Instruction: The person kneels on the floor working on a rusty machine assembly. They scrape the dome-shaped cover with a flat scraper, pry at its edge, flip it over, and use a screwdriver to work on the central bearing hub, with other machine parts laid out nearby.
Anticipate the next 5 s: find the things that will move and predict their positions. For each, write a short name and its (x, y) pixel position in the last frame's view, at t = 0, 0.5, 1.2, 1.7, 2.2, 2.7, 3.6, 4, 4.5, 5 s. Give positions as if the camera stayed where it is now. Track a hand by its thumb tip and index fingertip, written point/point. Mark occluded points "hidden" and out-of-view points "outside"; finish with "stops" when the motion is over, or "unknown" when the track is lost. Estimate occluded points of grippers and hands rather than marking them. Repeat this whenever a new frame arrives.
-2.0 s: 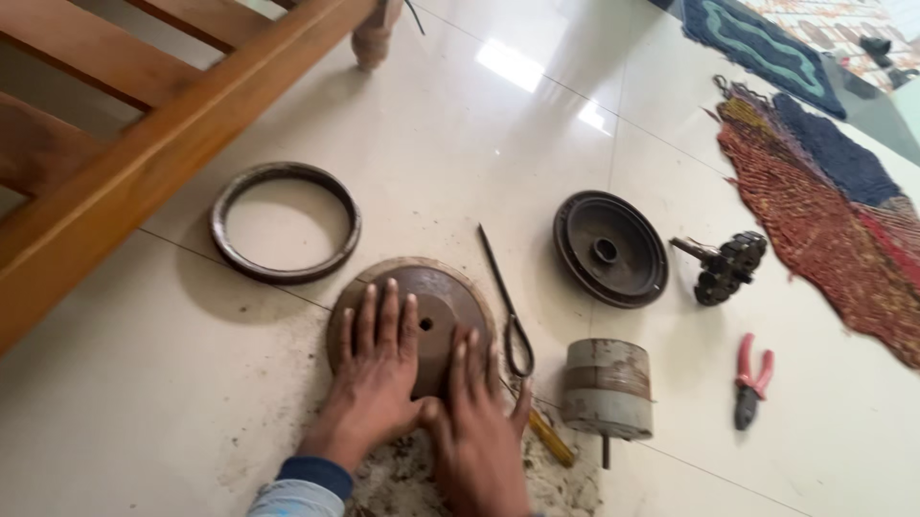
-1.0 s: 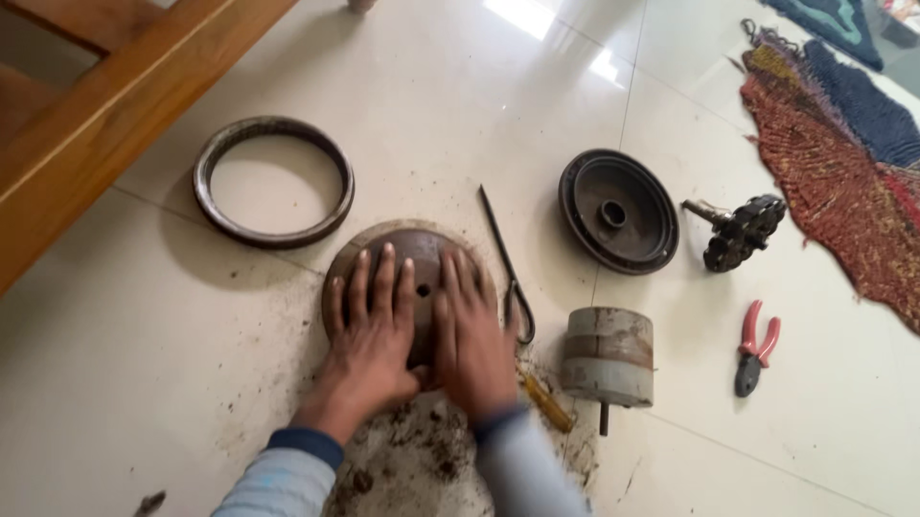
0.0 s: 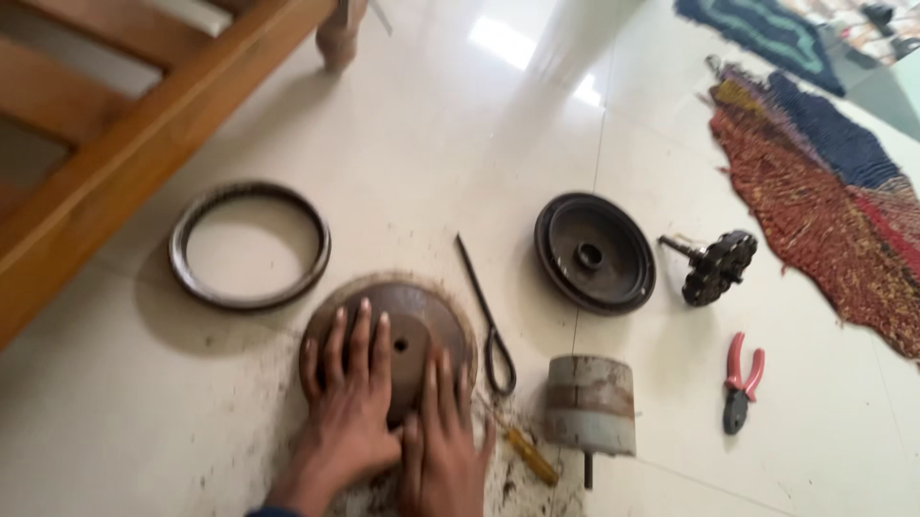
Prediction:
rusty dome-shaped metal cover: (388, 352) (393, 332) (390, 330) (396, 337) (389, 331) (389, 333) (385, 311) stops
left hand: (409, 422)/(381, 311) (427, 401)/(382, 296) (424, 403)/(385, 296) (409, 414)/(387, 311) (420, 404)/(389, 298) (418, 400)/(388, 295) (413, 384)/(380, 288) (415, 393)/(382, 292) (415, 383)/(383, 289) (412, 391)/(381, 287)
right hand: (419, 398)/(441, 344) (426, 347)/(428, 300) (435, 337)/(431, 300) (435, 375)/(436, 336) (438, 357)/(430, 322) (423, 323)/(415, 288) (430, 340)/(431, 290) (418, 331)/(418, 290) (429, 347)/(430, 300) (407, 339)/(435, 297)

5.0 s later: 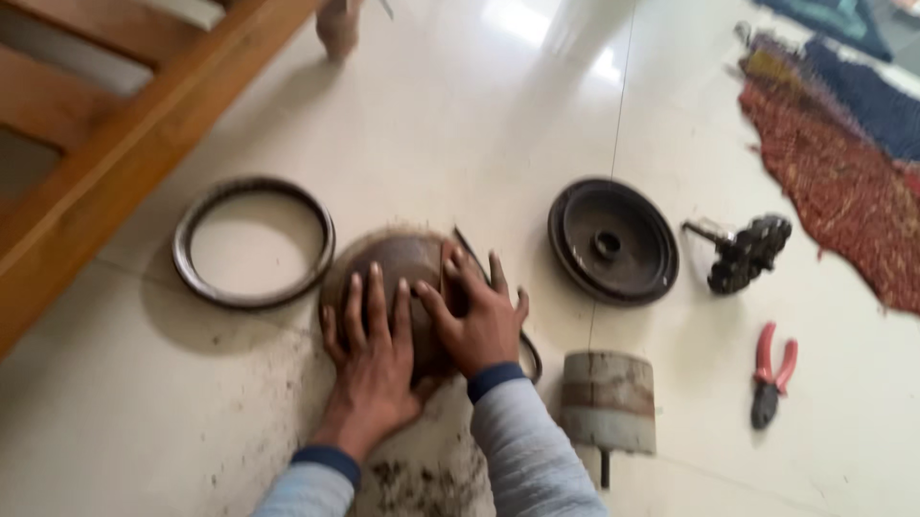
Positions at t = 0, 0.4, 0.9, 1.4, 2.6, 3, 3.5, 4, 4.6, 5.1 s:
rusty dome-shaped metal cover: (405, 304) (403, 300) (399, 304) (388, 312) (393, 387) (398, 364) (397, 344) (400, 352) (407, 353) (413, 351)
small reddish-brown sandpaper scraper: (451, 276) (478, 317) (482, 330) (463, 354) (463, 365) (463, 350) hidden hidden hidden (441, 369)
left hand: (436, 377)/(403, 274) (447, 370)/(398, 268) (414, 286)/(382, 246) (414, 252)/(403, 233) (408, 319)/(399, 291) (413, 297)/(406, 269) (409, 284)/(406, 259) (403, 290)/(408, 265) (385, 297)/(397, 270) (394, 293)/(404, 267)
right hand: (431, 326)/(458, 284) (477, 341)/(472, 315) (464, 330)/(493, 295) (466, 329)/(480, 320) (457, 361)/(467, 346) (457, 326)/(466, 328) (454, 304)/(464, 300) (442, 304)/(451, 283) (437, 333)/(438, 329) (450, 349)/(456, 320)

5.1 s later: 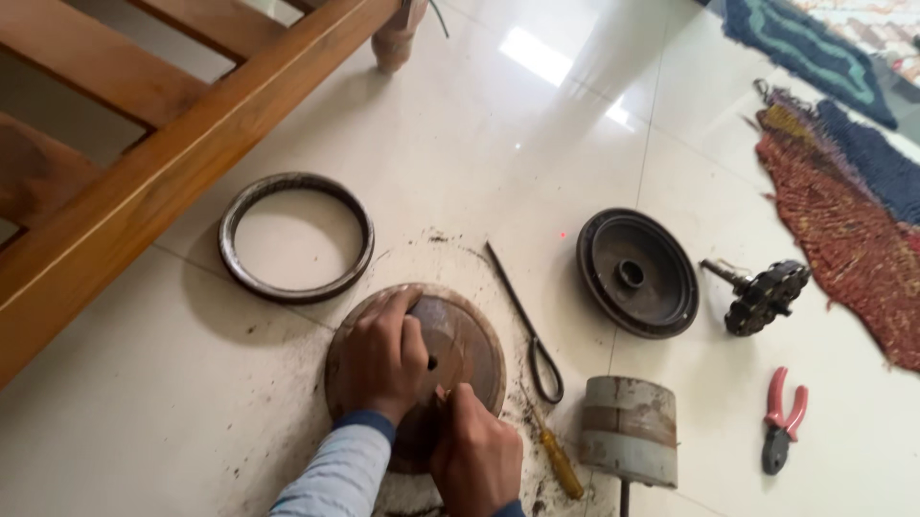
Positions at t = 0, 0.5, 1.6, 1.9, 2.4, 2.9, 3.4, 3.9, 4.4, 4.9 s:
rusty dome-shaped metal cover: (415, 376) (414, 374) (421, 371) (418, 370) (409, 326) (391, 318) (388, 310) (383, 346) (385, 357) (377, 365)
small reddish-brown sandpaper scraper: (443, 398) hidden (474, 372) (500, 359) (503, 396) (471, 381) (470, 367) (441, 409) (450, 398) (459, 387)
left hand: (403, 316)/(414, 291) (402, 313)/(413, 289) (418, 315)/(423, 290) (421, 306)/(425, 295) (436, 262)/(434, 255) (431, 260)/(393, 231) (424, 275)/(399, 237) (422, 322)/(409, 274) (417, 336)/(420, 295) (409, 336)/(410, 296)
right hand: (453, 378)/(461, 349) (472, 349)/(480, 354) (482, 347)/(491, 341) (498, 354)/(508, 361) (504, 381)/(502, 372) (492, 361)/(488, 365) (483, 350)/(487, 348) (457, 369)/(466, 383) (470, 367)/(477, 358) (469, 375)/(472, 382)

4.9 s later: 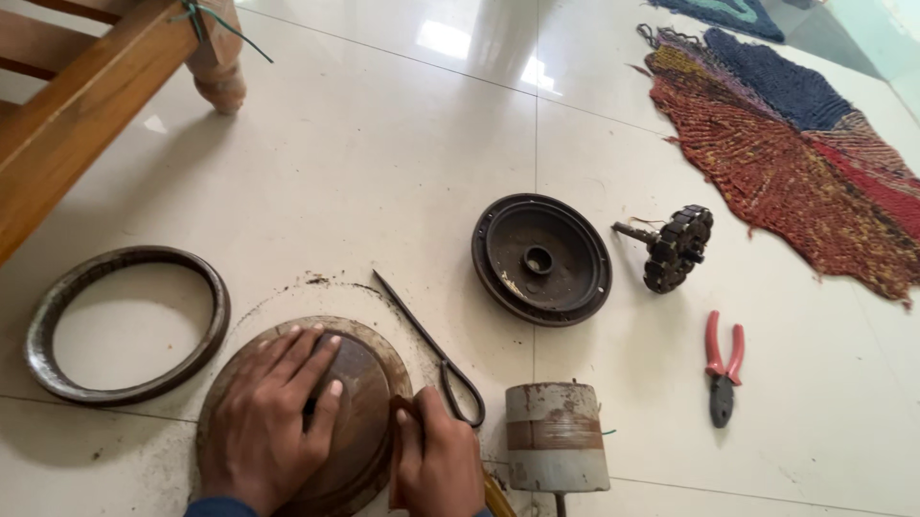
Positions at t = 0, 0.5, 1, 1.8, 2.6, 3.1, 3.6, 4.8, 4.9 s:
rusty dome-shaped metal cover: (305, 422) (306, 422) (307, 426) (306, 425) (313, 418) (313, 400) (315, 385) (321, 364) (321, 362)
small reddish-brown sandpaper scraper: (400, 419) (400, 398) (400, 346) hidden hidden (419, 366) hidden hidden (375, 429)
left hand: (333, 381)/(327, 336) (346, 396)/(301, 321) (346, 388)/(297, 327) (359, 400)/(301, 328) (352, 380)/(299, 323) (329, 355)/(289, 316) (326, 341)/(278, 304) (339, 310)/(278, 290) (337, 310)/(276, 292)
right hand: (407, 404)/(414, 409) (396, 377)/(401, 379) (399, 366)/(409, 366) (405, 381)/(412, 369) (404, 407)/(408, 405) (413, 390)/(422, 391) (403, 387)/(404, 388) stops

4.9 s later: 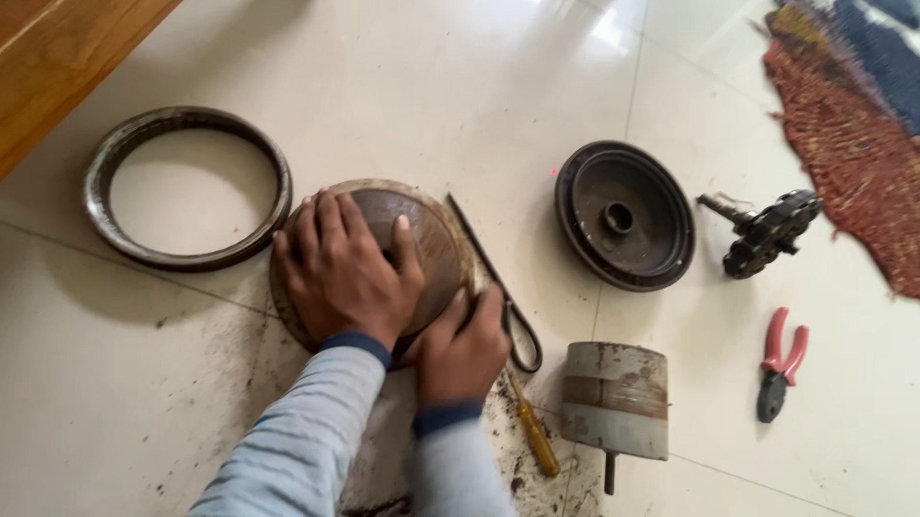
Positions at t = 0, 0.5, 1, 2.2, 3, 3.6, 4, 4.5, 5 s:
rusty dome-shaped metal cover: (372, 273) (374, 260) (359, 255) (343, 379) (349, 362) (351, 363) (353, 358) (353, 349) (369, 297)
small reddish-brown sandpaper scraper: (415, 349) (409, 373) (400, 354) hidden (439, 365) (444, 352) (452, 330) (458, 322) (463, 314)
left hand: (398, 223)/(337, 191) (407, 208)/(332, 180) (414, 195)/(384, 161) (388, 336)/(358, 291) (384, 323)/(360, 273) (406, 333)/(364, 275) (415, 327)/(365, 266) (404, 308)/(363, 265) (431, 250)/(367, 209)
right hand: (450, 309)/(453, 318) (442, 333)/(440, 346) (432, 324)/(429, 338) (440, 347)/(442, 355) (442, 353)/(444, 352) (445, 329)/(447, 332) (447, 331)/(452, 331) (447, 328)/(449, 331) (468, 307)/(469, 309)

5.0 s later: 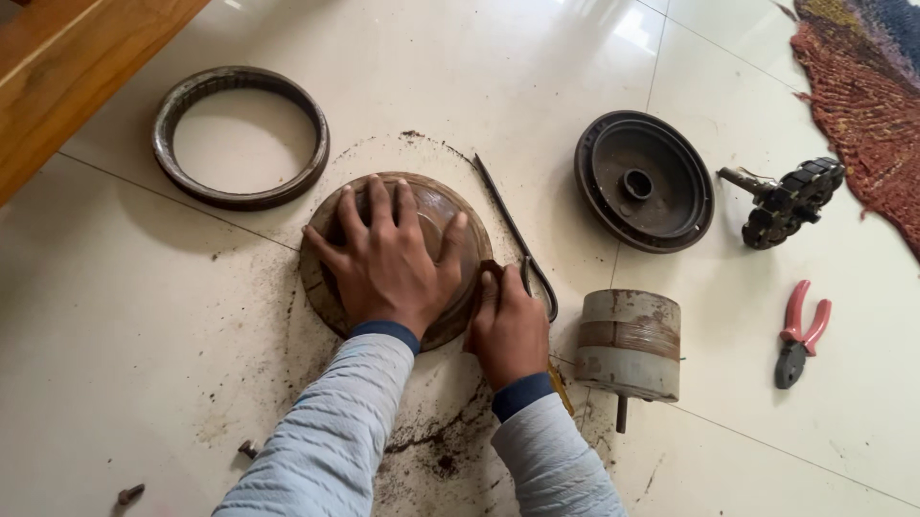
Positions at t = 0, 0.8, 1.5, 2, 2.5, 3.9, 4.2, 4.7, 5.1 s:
left hand: (456, 218)/(397, 181) (398, 345)/(350, 200) (398, 343)/(351, 207) (412, 341)/(348, 206) (404, 329)/(337, 204) (402, 339)/(335, 216) (397, 338)/(333, 212) (379, 308)/(334, 211) (395, 319)/(341, 206)
right hand: (490, 277)/(491, 281) (465, 283)/(471, 239) (396, 318)/(417, 253) (443, 283)/(461, 230) (420, 283)/(433, 232) (431, 264)/(439, 219) (420, 261)/(432, 218) (359, 282)/(361, 226) (395, 290)/(397, 235)

